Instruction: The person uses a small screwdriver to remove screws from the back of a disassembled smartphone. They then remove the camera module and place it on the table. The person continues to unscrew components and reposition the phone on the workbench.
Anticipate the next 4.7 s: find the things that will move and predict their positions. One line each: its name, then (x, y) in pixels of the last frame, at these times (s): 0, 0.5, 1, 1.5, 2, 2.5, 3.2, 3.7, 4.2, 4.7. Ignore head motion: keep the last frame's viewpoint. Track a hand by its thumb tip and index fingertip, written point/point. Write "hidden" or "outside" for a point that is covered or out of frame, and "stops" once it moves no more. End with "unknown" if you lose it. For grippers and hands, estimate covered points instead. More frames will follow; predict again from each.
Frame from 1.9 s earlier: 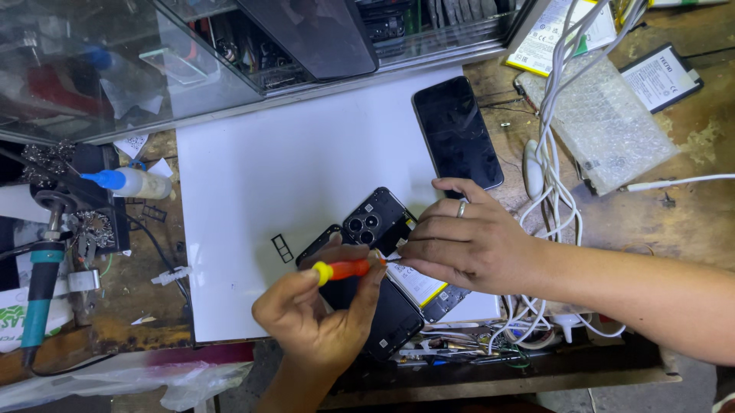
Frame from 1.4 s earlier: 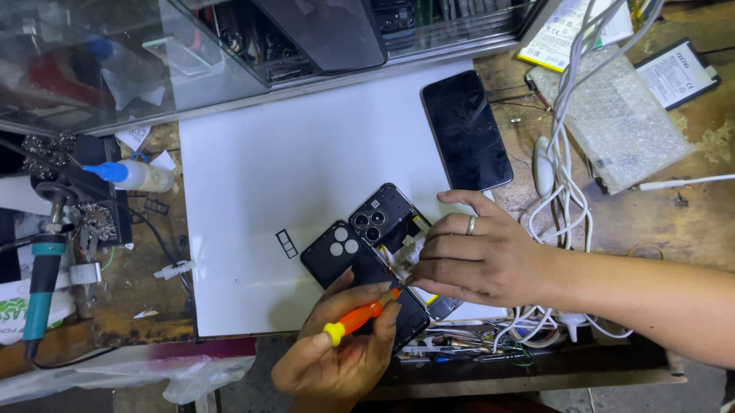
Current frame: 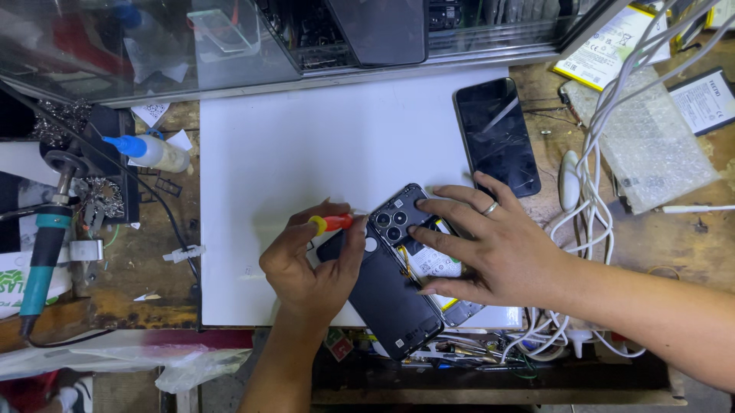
orange and yellow screwdriver: (336, 223) (348, 224) (363, 217) (367, 217) (370, 223) (370, 226) (364, 256) (361, 254) (368, 256) (388, 270)
left hand: (360, 226)/(322, 221) (371, 226)/(336, 227) (373, 223)/(341, 216) (379, 220)/(358, 216) (382, 221)/(358, 217) (380, 231)/(353, 220) (382, 260)/(337, 256) (381, 257)/(336, 254) (386, 259)/(348, 256) (401, 275)/(379, 271)

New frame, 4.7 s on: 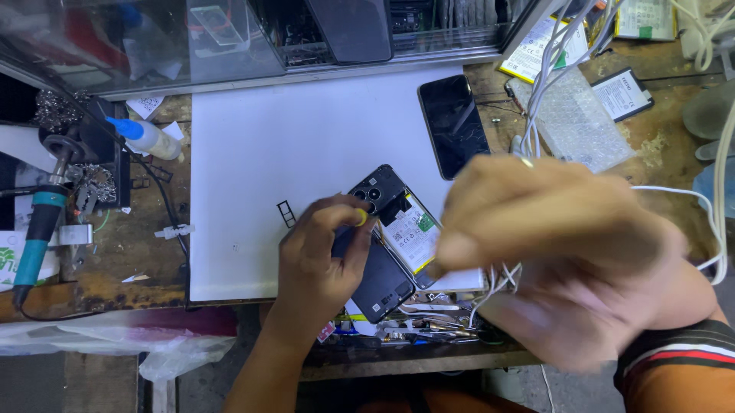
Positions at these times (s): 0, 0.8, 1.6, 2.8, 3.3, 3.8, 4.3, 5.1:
orange and yellow screwdriver: (362, 217) (366, 211) (340, 204) (358, 208) (356, 199) (355, 205) (303, 336) hidden
left hand: (373, 224)/(354, 214) (376, 221)/(356, 214) (354, 210)/(316, 194) (362, 206)/(338, 201) (361, 203)/(338, 198) (356, 202)/(335, 198) (300, 325)/(262, 320) (352, 318)/(350, 305)
right hand: (487, 286)/(458, 242) (413, 213)/(387, 202) (415, 211)/(392, 204) (420, 205)/(398, 198) (419, 206)/(401, 197) (419, 204)/(402, 197) (420, 202)/(404, 193) (407, 267)/(443, 223)

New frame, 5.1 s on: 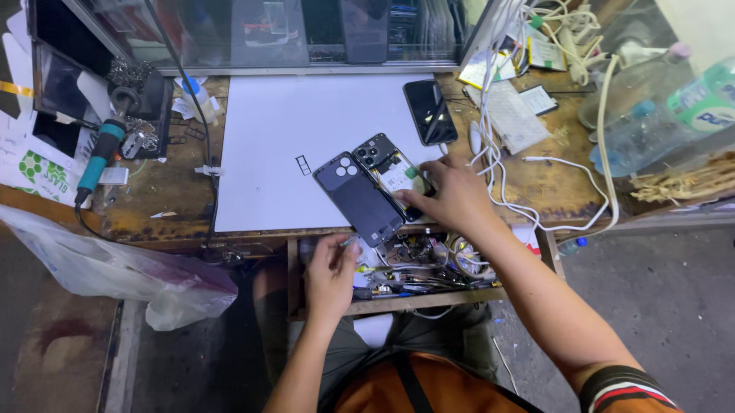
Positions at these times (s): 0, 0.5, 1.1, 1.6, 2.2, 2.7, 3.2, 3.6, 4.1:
opened smartphone with exposed battery: (393, 176) (390, 179) (390, 188) (380, 191) (399, 214) (412, 257) (404, 273) (403, 282) (419, 301)
black phone back cover: (358, 198) (351, 202) (348, 209) (346, 208) (379, 224) (398, 263) (395, 276) (398, 283) hidden
left hand: (354, 245)/(349, 241) (368, 226)/(368, 227) (356, 233)/(353, 239) (368, 237)/(367, 228) (416, 281)/(377, 242) (428, 317)/(386, 265) (419, 330)/(387, 278) (423, 338)/(394, 284) (415, 350)/(412, 320)
right hand: (398, 196)/(423, 169) (381, 203)/(416, 170) (382, 196)/(397, 185) (388, 202)/(397, 194) (420, 224)/(405, 205) (426, 265)/(406, 237) (415, 286)/(401, 252) (411, 296)/(401, 252) (441, 258)/(426, 246)

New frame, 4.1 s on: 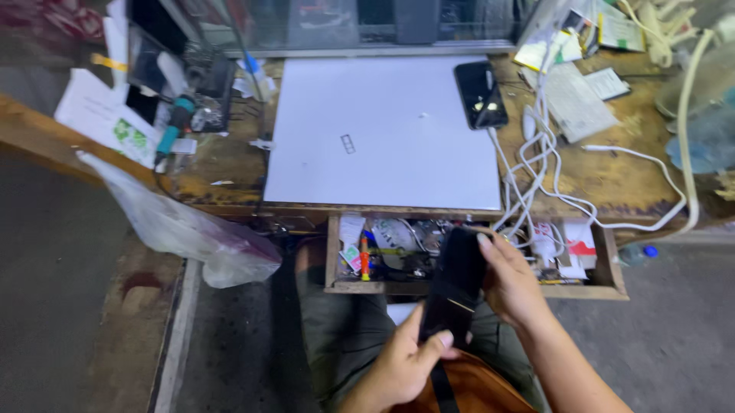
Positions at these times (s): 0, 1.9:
opened smartphone with exposed battery: (455, 287) (490, 404)
left hand: (446, 333)/(446, 304) outside
right hand: (481, 244)/(467, 231) outside

